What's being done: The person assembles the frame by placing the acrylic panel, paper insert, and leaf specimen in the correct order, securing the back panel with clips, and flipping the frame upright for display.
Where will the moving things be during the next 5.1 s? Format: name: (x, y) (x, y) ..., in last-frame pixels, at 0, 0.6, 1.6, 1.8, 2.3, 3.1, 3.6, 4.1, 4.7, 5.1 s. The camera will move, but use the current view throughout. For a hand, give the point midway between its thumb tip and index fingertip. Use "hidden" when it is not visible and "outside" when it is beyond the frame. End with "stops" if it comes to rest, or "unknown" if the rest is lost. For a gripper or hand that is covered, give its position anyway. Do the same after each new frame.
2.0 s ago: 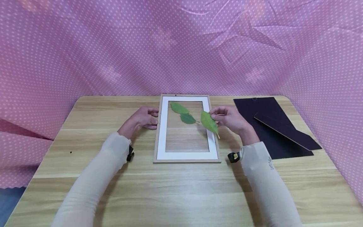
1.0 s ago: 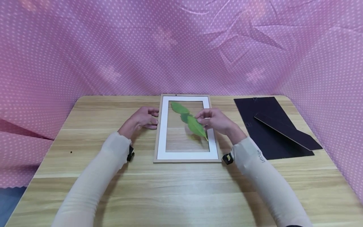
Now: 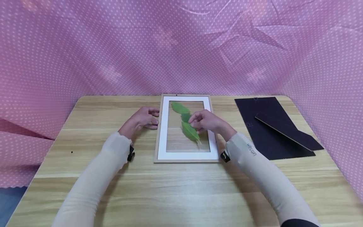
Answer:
right hand: (188, 125) (188, 127) (190, 124) (190, 123) (196, 120) (211, 114) (222, 112) (235, 110) (255, 109) (270, 111)

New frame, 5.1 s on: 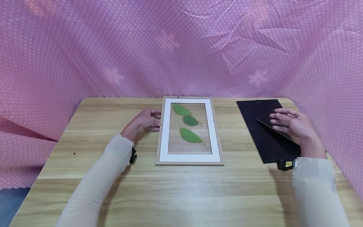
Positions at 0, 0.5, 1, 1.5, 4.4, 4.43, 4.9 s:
right hand: (272, 112) (287, 119) (300, 121) (310, 127) (312, 148) (312, 148) (307, 143)

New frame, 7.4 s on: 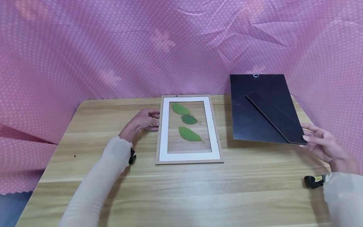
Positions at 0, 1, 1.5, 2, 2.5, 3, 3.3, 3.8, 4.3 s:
black back panel with stand: (264, 108) (243, 108) (232, 105) (226, 106) (215, 111) (205, 116) (201, 117) (195, 120) (192, 124)
right hand: (298, 132) (277, 130) (264, 127) (258, 129) (248, 132) (237, 134) (232, 135) (226, 137) (222, 139)

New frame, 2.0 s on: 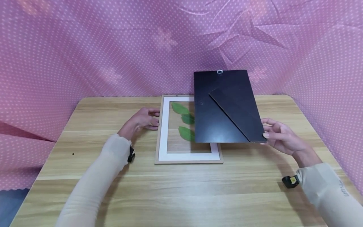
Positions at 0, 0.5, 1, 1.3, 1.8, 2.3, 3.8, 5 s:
black back panel with stand: (227, 107) (216, 111) (206, 116) (201, 117) (196, 120) (193, 123) (188, 124) (188, 125)
right hand: (258, 130) (249, 133) (238, 135) (232, 135) (226, 138) (223, 140) (216, 142) (215, 142)

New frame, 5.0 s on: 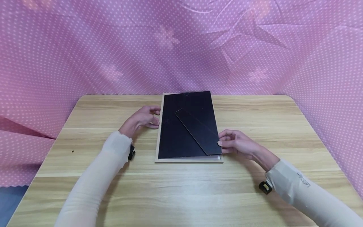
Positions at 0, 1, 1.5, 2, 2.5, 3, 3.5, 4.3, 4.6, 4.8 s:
right hand: (216, 142) (215, 144) (214, 141) (214, 137) (212, 131) (211, 128) (211, 128) (213, 121) stops

